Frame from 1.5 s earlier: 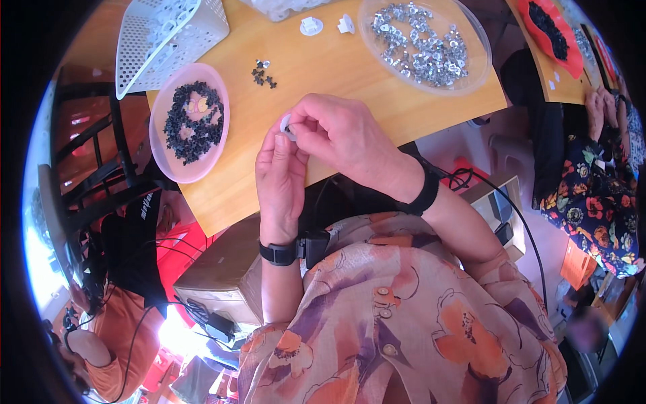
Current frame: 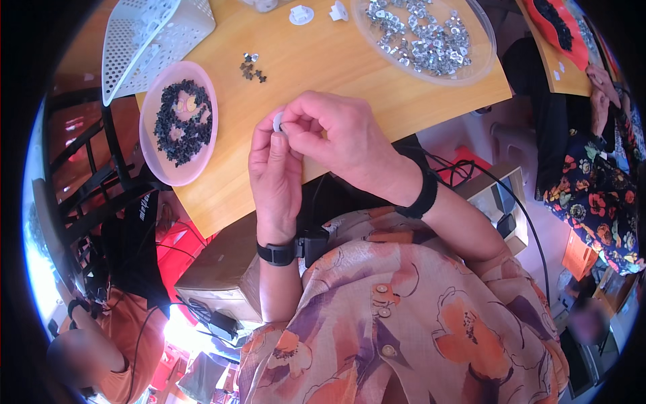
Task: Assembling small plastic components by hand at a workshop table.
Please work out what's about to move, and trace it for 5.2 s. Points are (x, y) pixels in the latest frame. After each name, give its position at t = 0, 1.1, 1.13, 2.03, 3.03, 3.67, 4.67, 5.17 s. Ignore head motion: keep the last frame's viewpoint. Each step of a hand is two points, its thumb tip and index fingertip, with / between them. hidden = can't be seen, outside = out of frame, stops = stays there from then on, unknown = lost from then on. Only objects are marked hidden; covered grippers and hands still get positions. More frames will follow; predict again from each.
white round plastic cap: (301, 15) (301, 15) (301, 15) (301, 15) (280, 112) (275, 124) (286, 125) (268, 119)
small silver metal clip: (253, 58) (253, 58) (253, 58) (253, 58) (253, 58) (253, 58) (255, 59) (263, 80)
left hand: (274, 133)/(281, 110) (290, 132)/(293, 117) (290, 130)/(293, 115) (300, 27)/(301, 6) (270, 119)/(279, 87) (256, 129)/(277, 112) (265, 127)/(282, 104) (259, 110)/(269, 100)
right hand: (290, 130)/(297, 123) (298, 130)/(299, 127) (298, 129)/(299, 125) (323, 119)/(314, 115) (305, 128)/(300, 101) (282, 86)/(285, 70) (261, 55)/(264, 52) (261, 92)/(266, 93)

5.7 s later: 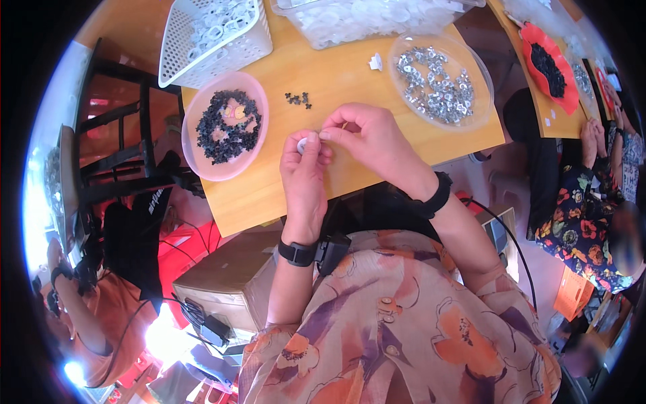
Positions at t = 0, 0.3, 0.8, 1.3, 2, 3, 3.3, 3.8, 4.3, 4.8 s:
white round plastic cap: (305, 145) (316, 143) (323, 137) (323, 138) (322, 138) (316, 136) (315, 135) (313, 138) (310, 144) (291, 148)
small silver metal clip: (319, 133) (326, 134) (328, 135) (327, 136) (325, 137) (318, 135) (316, 135) (314, 139) (312, 144) (288, 149)
left hand: (311, 135)/(314, 135) (303, 135)/(316, 127) (309, 139)/(321, 122) (308, 138)/(323, 124) (306, 134)/(324, 121) (312, 140)/(311, 117) (309, 140)/(311, 118) (309, 141)/(311, 120) (305, 145)/(310, 126) (282, 153)/(289, 133)
right hand: (328, 133)/(332, 131) (332, 134)/(339, 133) (337, 137)/(342, 134) (343, 142)/(337, 137) (340, 136)/(341, 133) (322, 138)/(328, 137) (322, 140)/(328, 138) (322, 143)/(329, 139) (325, 147)/(329, 141) (300, 152)/(302, 144)

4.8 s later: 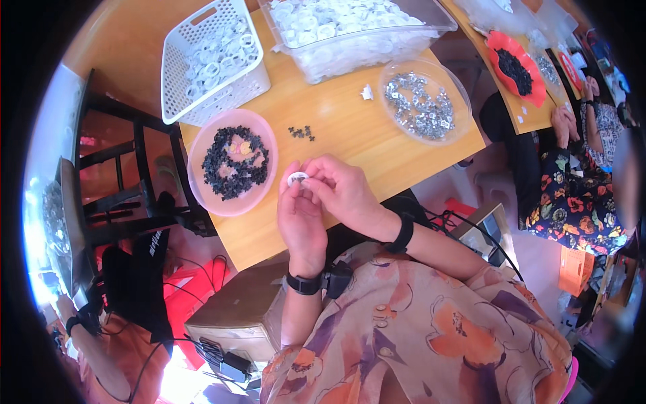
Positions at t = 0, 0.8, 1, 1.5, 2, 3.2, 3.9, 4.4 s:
white round plastic cap: (298, 179) (302, 184) (305, 186) (297, 174) (295, 171) (310, 166) stops
small silver metal clip: (298, 180) (303, 184) hidden hidden hidden (309, 166) hidden hidden
small black plastic piece: (312, 138) (312, 136) (312, 140) (311, 147) (310, 154) (318, 160) (318, 167) (317, 169)
left hand: (291, 184)/(294, 165) (292, 183)/(301, 167) (294, 179)/(303, 167) (306, 163)/(308, 158) (305, 155)/(312, 158) (296, 165)/(310, 149) (307, 172)/(313, 153) (310, 176)/(310, 156)
right hand: (309, 182)/(311, 174) (317, 141)/(321, 133) (318, 143)/(322, 136) (321, 150)/(328, 146) (319, 156)/(322, 152) (327, 161)/(333, 159) (326, 167)/(328, 161) (326, 170)/(331, 166)

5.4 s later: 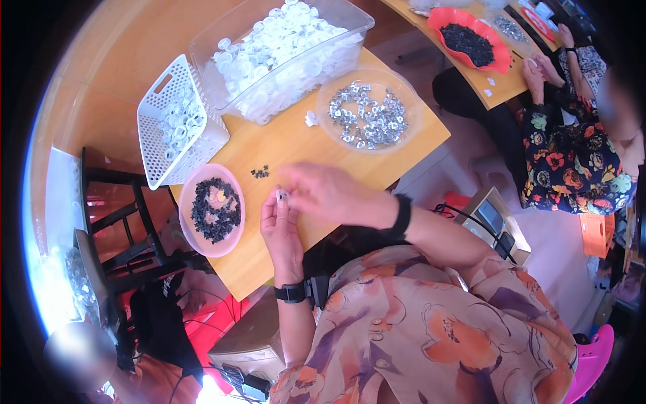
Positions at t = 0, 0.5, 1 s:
right hand: (294, 198)/(284, 178) (369, 132)/(362, 110) (371, 131)/(363, 115)

